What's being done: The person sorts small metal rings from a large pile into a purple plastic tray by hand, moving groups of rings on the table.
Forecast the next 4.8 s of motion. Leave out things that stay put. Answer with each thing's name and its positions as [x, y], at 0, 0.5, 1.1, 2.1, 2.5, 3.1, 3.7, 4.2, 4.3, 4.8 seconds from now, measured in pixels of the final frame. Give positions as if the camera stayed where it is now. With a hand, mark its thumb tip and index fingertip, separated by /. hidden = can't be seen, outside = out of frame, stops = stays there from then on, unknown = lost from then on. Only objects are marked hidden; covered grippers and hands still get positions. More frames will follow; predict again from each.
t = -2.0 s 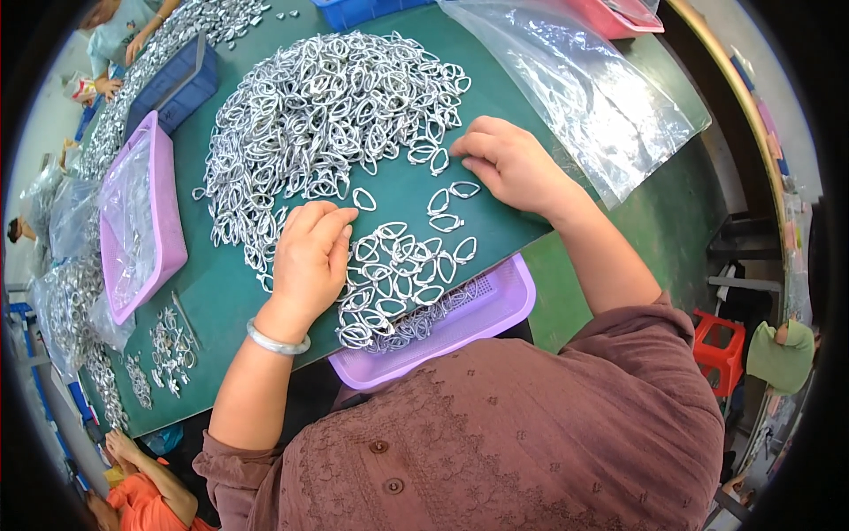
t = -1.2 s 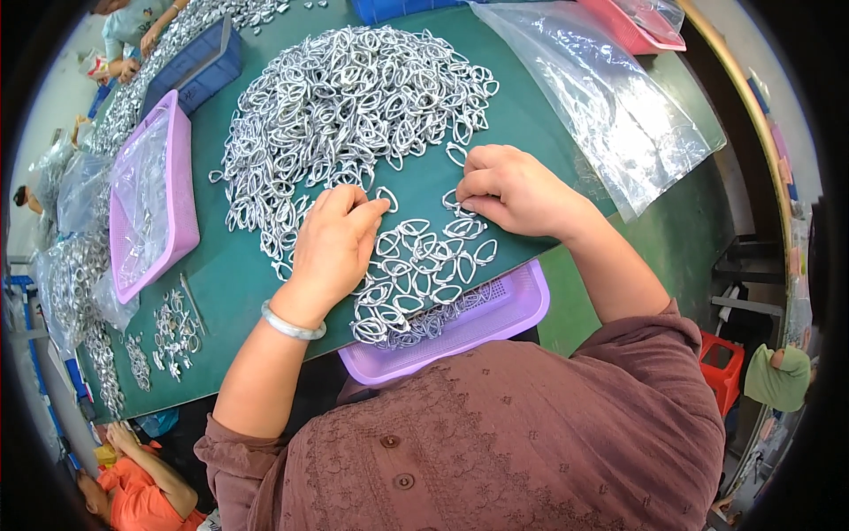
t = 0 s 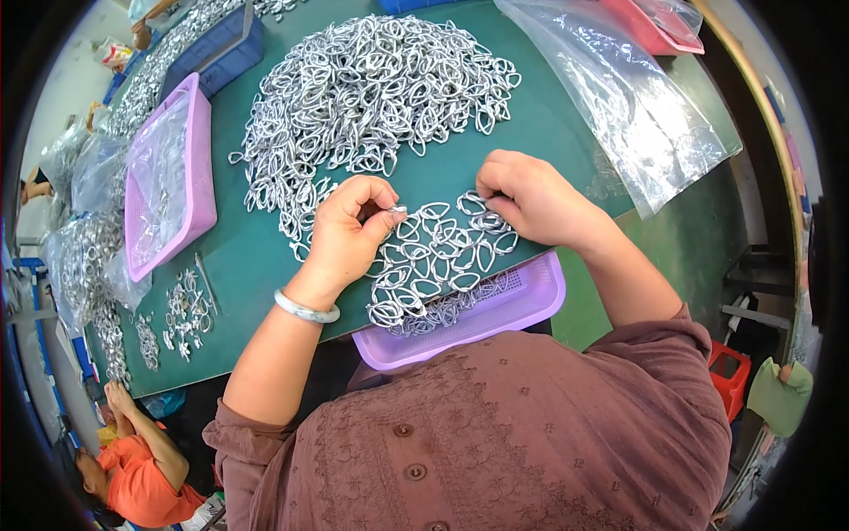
silver oval ring: hidden hidden [404, 171] [388, 205] [401, 218] [402, 226] stops
silver oval ring: hidden hidden hidden [425, 183] [431, 207] stops
left hand: [398, 217]/[387, 208] [420, 265]/[425, 253] [376, 195]/[378, 179] [340, 226]/[350, 211] [370, 234]/[395, 213] [362, 201]/[377, 181] [359, 198]/[377, 181] [364, 216]/[381, 212] [364, 218]/[382, 213] [394, 204]/[424, 180]
right hand: [495, 201]/[492, 192] [445, 201]/[429, 186] [443, 185]/[415, 175] [445, 182]/[441, 165] [445, 191]/[433, 173] [478, 173]/[464, 164] [487, 144]/[463, 137] [486, 171]/[475, 152] [492, 171]/[486, 154] [486, 185]/[474, 173]

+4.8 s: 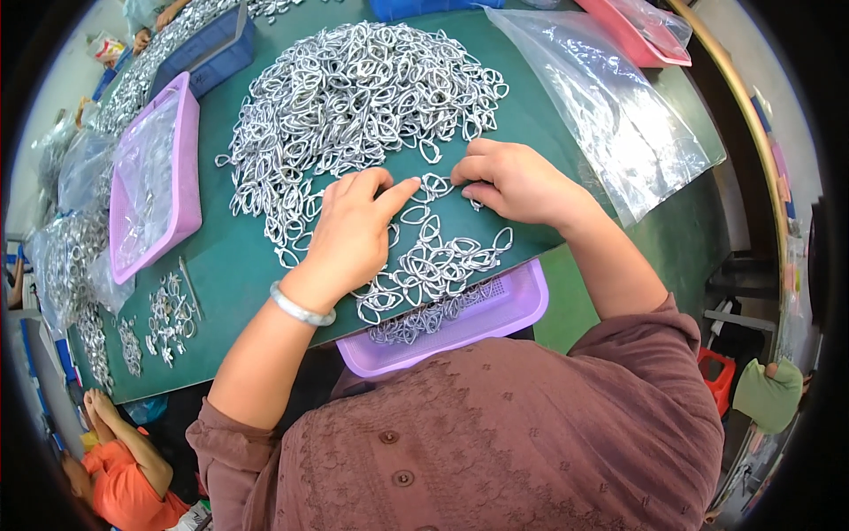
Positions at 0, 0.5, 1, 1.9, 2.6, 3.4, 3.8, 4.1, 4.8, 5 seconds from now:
left hand: [379, 212]/[409, 188] [377, 227]/[403, 222] [335, 202]/[353, 185] [337, 212]/[358, 200] [344, 209]/[370, 185] [344, 226]/[365, 217] [334, 206]/[352, 190] [321, 201]/[337, 189] [326, 205]/[344, 192] [308, 207]/[326, 194]
right hand: [470, 194]/[459, 181] [461, 196]/[447, 184] [435, 183]/[417, 171] [413, 184]/[406, 173] [425, 186]/[424, 180] [416, 200]/[418, 189] [415, 189]/[414, 175] [401, 193]/[394, 179] [380, 206]/[372, 197] [370, 214]/[368, 204]

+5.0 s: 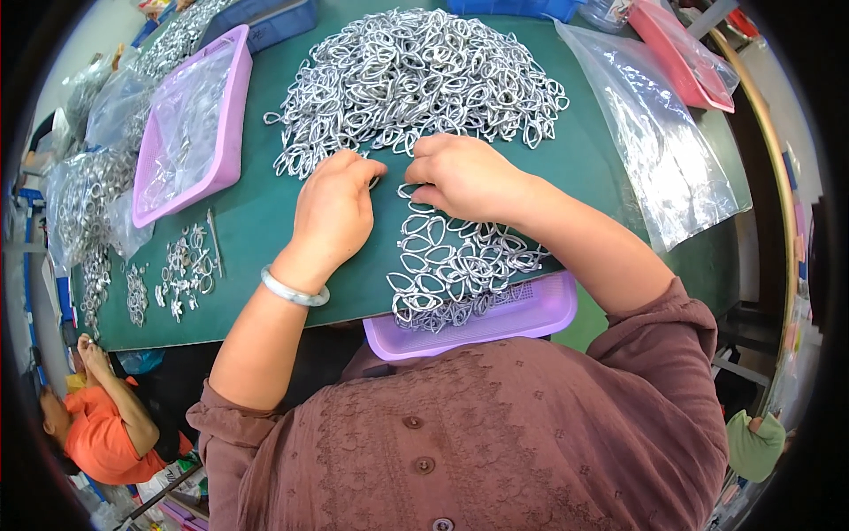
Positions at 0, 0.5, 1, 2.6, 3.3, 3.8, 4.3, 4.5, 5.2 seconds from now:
silver oval ring: hidden hidden hidden [356, 215] [365, 210] [363, 210] [377, 212] [387, 233] hidden
left hand: [358, 180]/[377, 170] [379, 174]/[401, 150] [381, 201]/[413, 179] [345, 260]/[332, 226] [258, 245]/[247, 229] [368, 266]/[356, 246] [375, 270]/[365, 248] [384, 279]/[379, 248] [366, 221]/[368, 195]
right hand: [418, 198]/[418, 188] [444, 210]/[445, 207] [445, 172]/[431, 153] [354, 207]/[351, 207] [391, 210]/[377, 204] [378, 211]/[371, 202] [392, 215]/[381, 202] [406, 223]/[393, 215] [414, 193]/[402, 186]

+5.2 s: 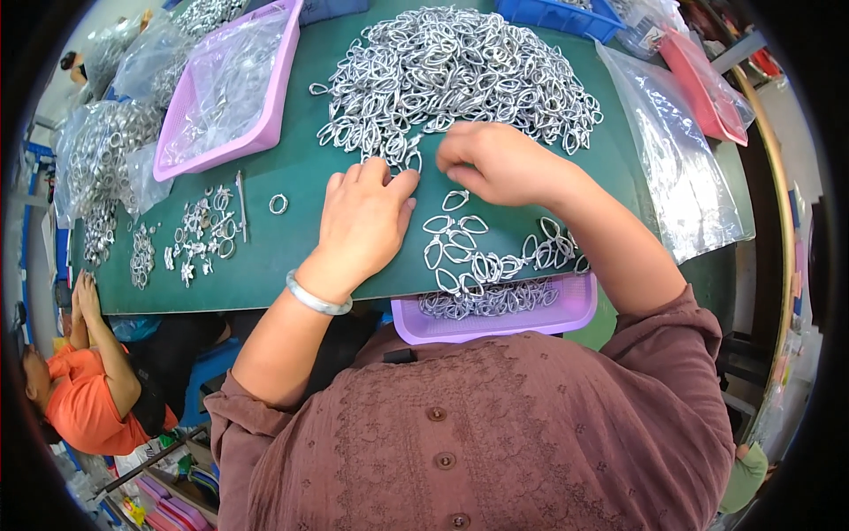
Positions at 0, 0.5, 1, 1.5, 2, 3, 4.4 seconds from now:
silver oval ring: hidden [394, 170] [404, 195] [411, 214] [411, 214] hidden hidden
left hand: [406, 202]/[411, 176] [385, 200]/[396, 177] [386, 230]/[406, 205] [385, 209]/[397, 179] [382, 212]/[398, 191] [368, 199]/[369, 171] [369, 165]/[361, 150]
right hand: [456, 180]/[445, 173] [441, 167]/[431, 156] [432, 169]/[424, 158] [433, 179]/[424, 167] [442, 200]/[441, 189] [418, 186]/[394, 176] [416, 186]/[408, 175]

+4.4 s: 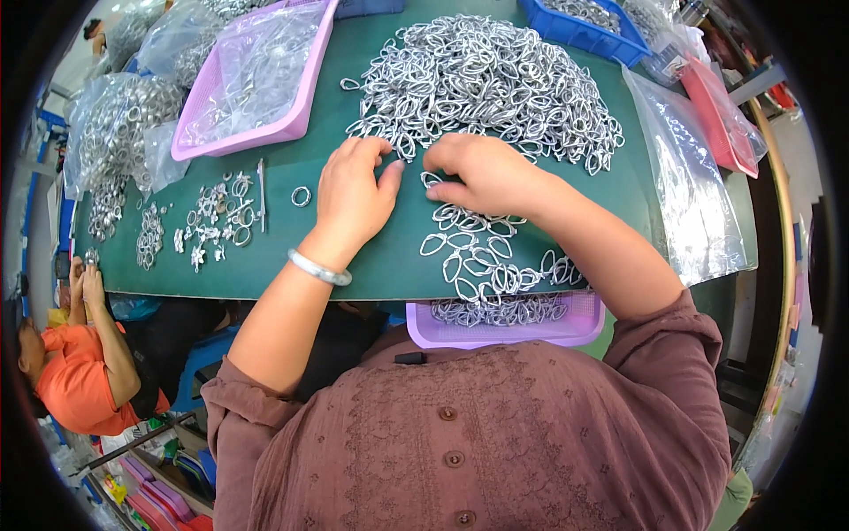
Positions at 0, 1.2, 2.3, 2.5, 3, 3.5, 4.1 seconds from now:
small group of silver oval rings: [486, 254] [486, 254] [492, 248] [490, 248] [490, 248] [505, 258] [515, 260]
left hand: [397, 167]/[390, 151] [410, 219]/[422, 212] [458, 237]/[469, 204] [448, 210]/[455, 180] [449, 179]/[450, 172] [466, 223]/[475, 220] [491, 209]/[508, 188]
right hand: [443, 192]/[434, 180] [465, 165]/[452, 154] [498, 175]/[480, 153] [502, 184]/[484, 169] [508, 183]/[505, 176] [542, 181]/[531, 165] [559, 182]/[541, 164]

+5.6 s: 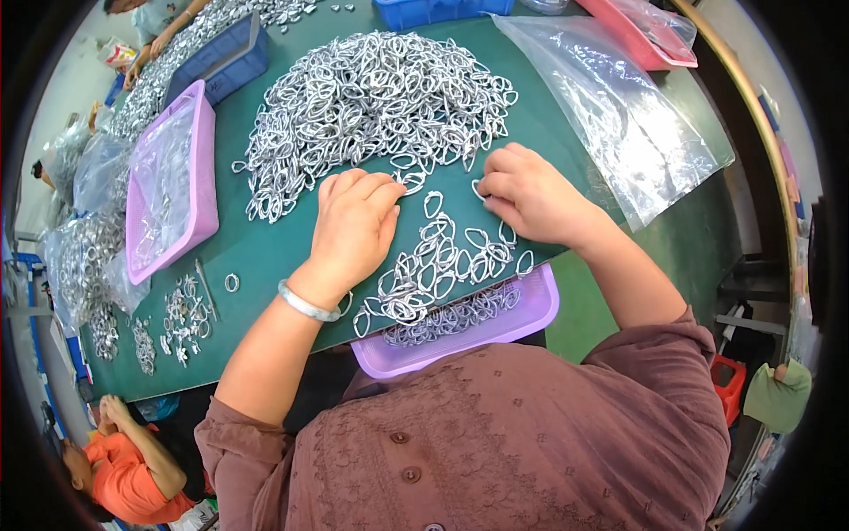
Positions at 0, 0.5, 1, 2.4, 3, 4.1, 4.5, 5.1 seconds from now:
silver oval ring: hidden [408, 177] [394, 189] [382, 197] hidden hidden hidden hidden
silver oval ring: hidden hidden hidden hidden [364, 197] [373, 197] [378, 215] [376, 220]
left hand: [391, 208]/[401, 192] [378, 210]/[382, 192] [385, 202]/[389, 195] [366, 197]/[382, 201] [352, 212]/[353, 209] [360, 226]/[367, 206] [365, 236]/[373, 221] [342, 235]/[357, 222]
right hand: [490, 204]/[485, 195] [417, 184]/[418, 177] [399, 190]/[405, 192] [394, 198]/[390, 196] outside [398, 184]/[402, 180] outside [442, 202]/[426, 193]

